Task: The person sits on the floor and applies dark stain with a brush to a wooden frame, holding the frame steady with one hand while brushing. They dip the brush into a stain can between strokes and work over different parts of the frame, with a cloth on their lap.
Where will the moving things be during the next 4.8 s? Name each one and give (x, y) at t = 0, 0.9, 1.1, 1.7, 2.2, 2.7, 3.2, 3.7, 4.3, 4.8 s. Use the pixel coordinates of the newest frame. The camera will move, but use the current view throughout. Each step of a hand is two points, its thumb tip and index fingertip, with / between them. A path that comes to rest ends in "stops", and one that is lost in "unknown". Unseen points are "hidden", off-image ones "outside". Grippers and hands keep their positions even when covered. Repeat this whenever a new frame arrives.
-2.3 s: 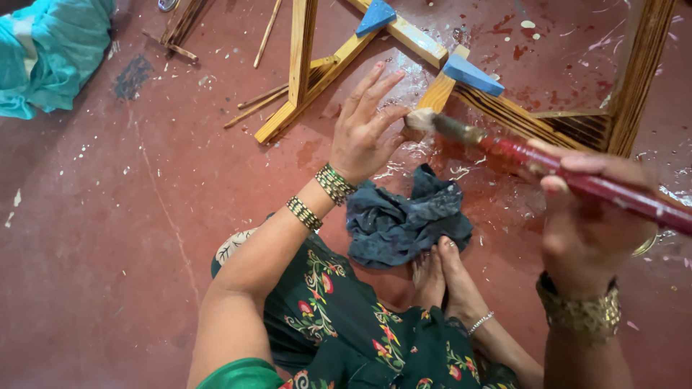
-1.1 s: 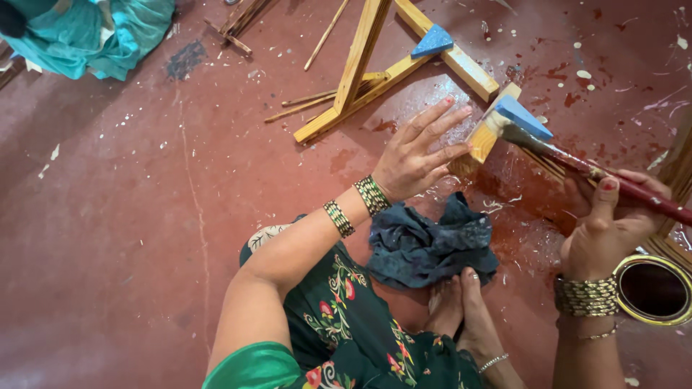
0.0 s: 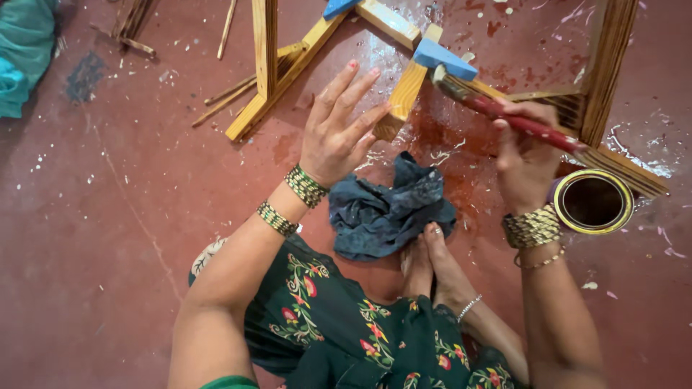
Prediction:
red-handled paintbrush: (506, 113) (580, 106) (528, 103) (596, 107) (531, 114) (646, 121) (584, 65) (572, 106) (549, 102) (549, 113)
left hand: (371, 135)/(386, 107) (377, 134)/(393, 107) (373, 137)/(386, 110) (370, 136)/(384, 111) (370, 138)/(384, 114) (375, 137)/(390, 110) (379, 141)/(395, 113) (390, 138)/(406, 111) (395, 140)/(410, 114) (395, 144)/(410, 117)
right hand: (499, 122)/(512, 112) (566, 110)/(579, 101) (530, 108)/(546, 101) (584, 116)/(599, 107) (524, 125)/(531, 111) (634, 129)/(654, 119) (573, 76)/(572, 75) (566, 112)/(563, 111) (529, 116)/(527, 103) (528, 122)/(534, 113)

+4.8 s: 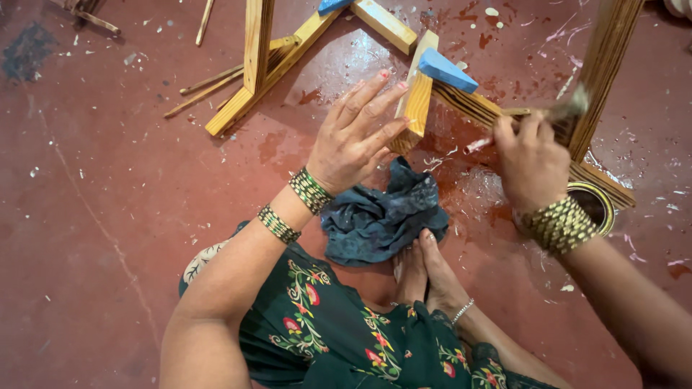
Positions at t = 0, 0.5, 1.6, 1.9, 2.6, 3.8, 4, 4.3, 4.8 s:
red-handled paintbrush: (528, 124) (555, 37) outside (550, 11) outside outside outside (545, 3) outside
right hand: (509, 132)/(514, 124) (541, 51)/(542, 38) (566, 9)/(559, 1) (435, 172)/(419, 168) (430, 232)/(407, 236) stops

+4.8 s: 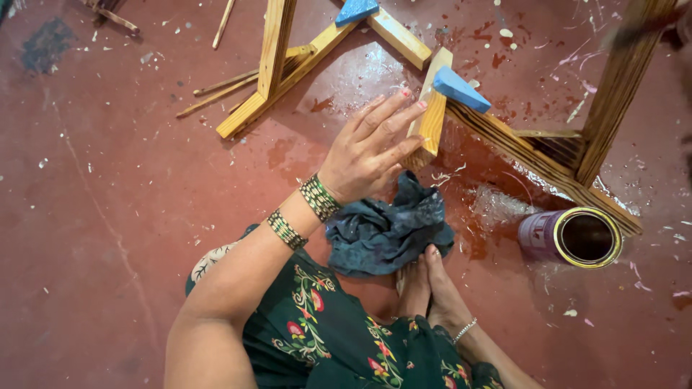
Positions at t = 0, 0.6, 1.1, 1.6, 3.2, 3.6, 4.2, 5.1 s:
red-handled paintbrush: (660, 22) hidden hidden (625, 114) (585, 213) (653, 216) (652, 203) (631, 118)
left hand: (398, 166)/(419, 140) (399, 166)/(420, 140) (390, 167)/(411, 144) (383, 165)/(402, 144) (362, 154)/(381, 134) (362, 149)/(379, 132) (370, 151)/(389, 133) (374, 158)/(392, 137)
right hand: (433, 245)/(409, 244) (433, 245)/(406, 241) (429, 252)/(410, 248) (605, 132)/(616, 130) (577, 231)/(581, 221) (453, 229)/(440, 219) (421, 244)/(397, 238) (611, 137)/(617, 133)

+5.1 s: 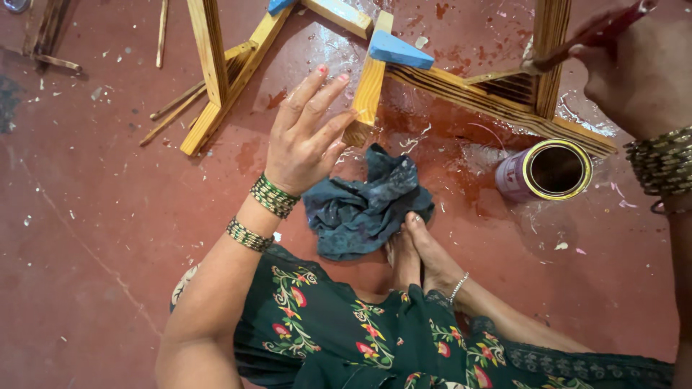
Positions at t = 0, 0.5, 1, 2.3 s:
red-handled paintbrush: (589, 38) (552, 43) (498, 39) (543, 79)
left hand: (340, 140)/(351, 114) (341, 140)/(352, 117) (342, 142)/(354, 119) (350, 133)/(362, 105)
right hand: (574, 62)/(578, 56) (546, 57)/(551, 47) (489, 54)/(493, 40) (533, 83)/(538, 74)

